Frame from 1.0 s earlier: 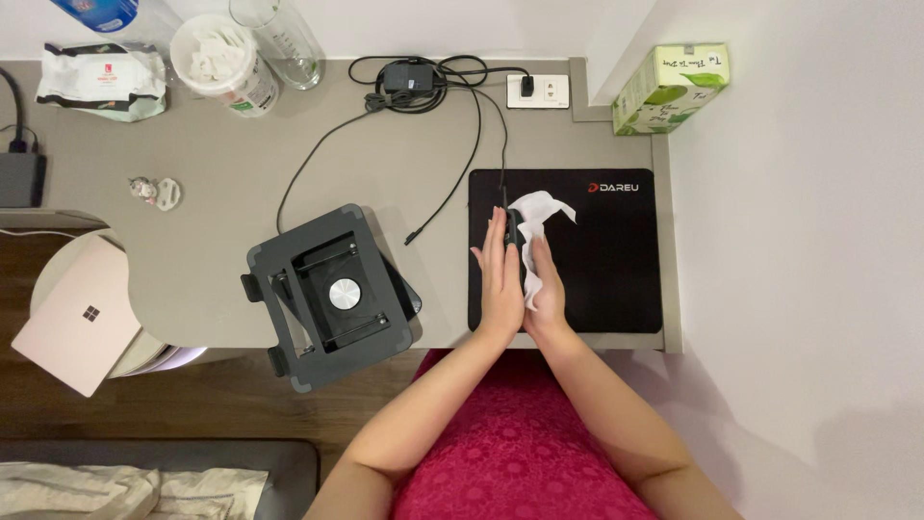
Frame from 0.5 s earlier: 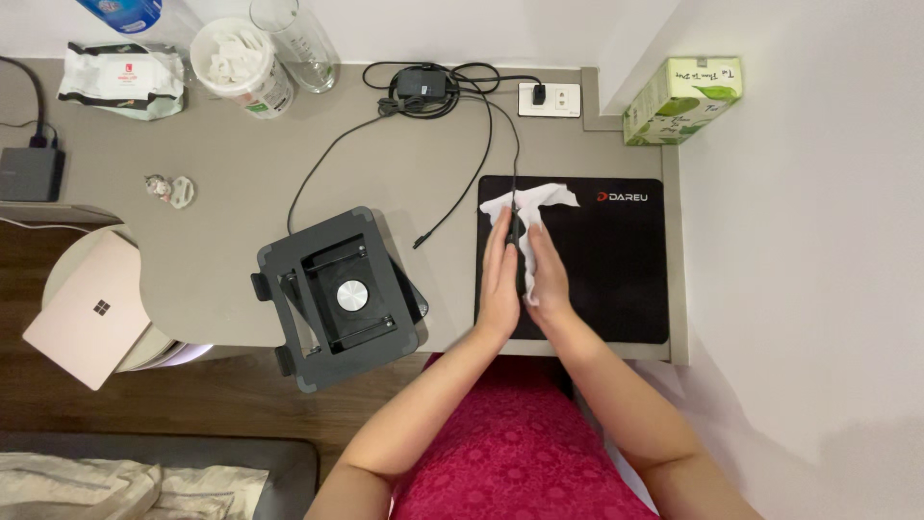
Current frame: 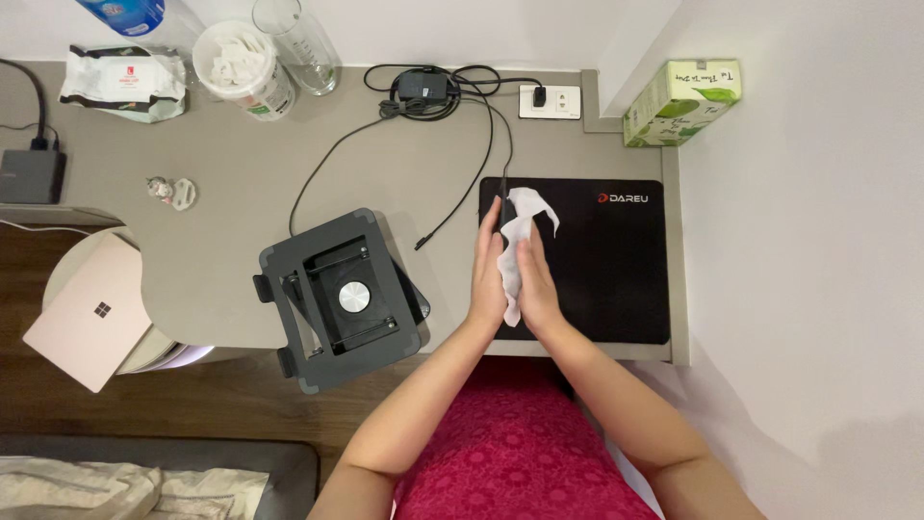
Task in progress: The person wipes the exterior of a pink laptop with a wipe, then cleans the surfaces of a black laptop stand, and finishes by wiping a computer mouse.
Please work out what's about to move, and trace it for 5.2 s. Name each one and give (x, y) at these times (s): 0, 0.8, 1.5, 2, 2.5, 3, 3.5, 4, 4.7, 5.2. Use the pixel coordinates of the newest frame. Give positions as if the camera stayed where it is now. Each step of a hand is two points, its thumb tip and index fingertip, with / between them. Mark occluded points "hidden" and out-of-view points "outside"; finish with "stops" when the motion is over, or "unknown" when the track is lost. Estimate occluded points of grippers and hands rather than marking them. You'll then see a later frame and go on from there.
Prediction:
black wired computer mouse: (507, 231) (501, 259) (513, 256) (519, 238) (517, 221) (533, 233) (535, 219) (526, 235) (500, 212) (524, 214)
white wet wipe: (517, 238) (507, 245) (520, 216) (528, 201) (524, 217) (526, 202) (550, 218) (540, 223) (527, 236) (553, 233)
left hand: (497, 237)/(501, 204) (492, 238)/(502, 208) (501, 235)/(506, 204) (515, 238)/(512, 194) (508, 235)/(509, 186) (530, 246)/(538, 199) (528, 237)/(529, 189) (525, 245)/(513, 191) (504, 226)/(470, 185) (521, 214)/(517, 199)
right hand: (529, 235)/(520, 213) (519, 244)/(520, 210) (526, 219)/(515, 196) (531, 199)/(517, 182) (527, 212)/(511, 195) (556, 194)/(525, 192) (558, 216)/(536, 210) (546, 203)/(521, 195) (516, 237)/(510, 214) (549, 222)/(538, 229)

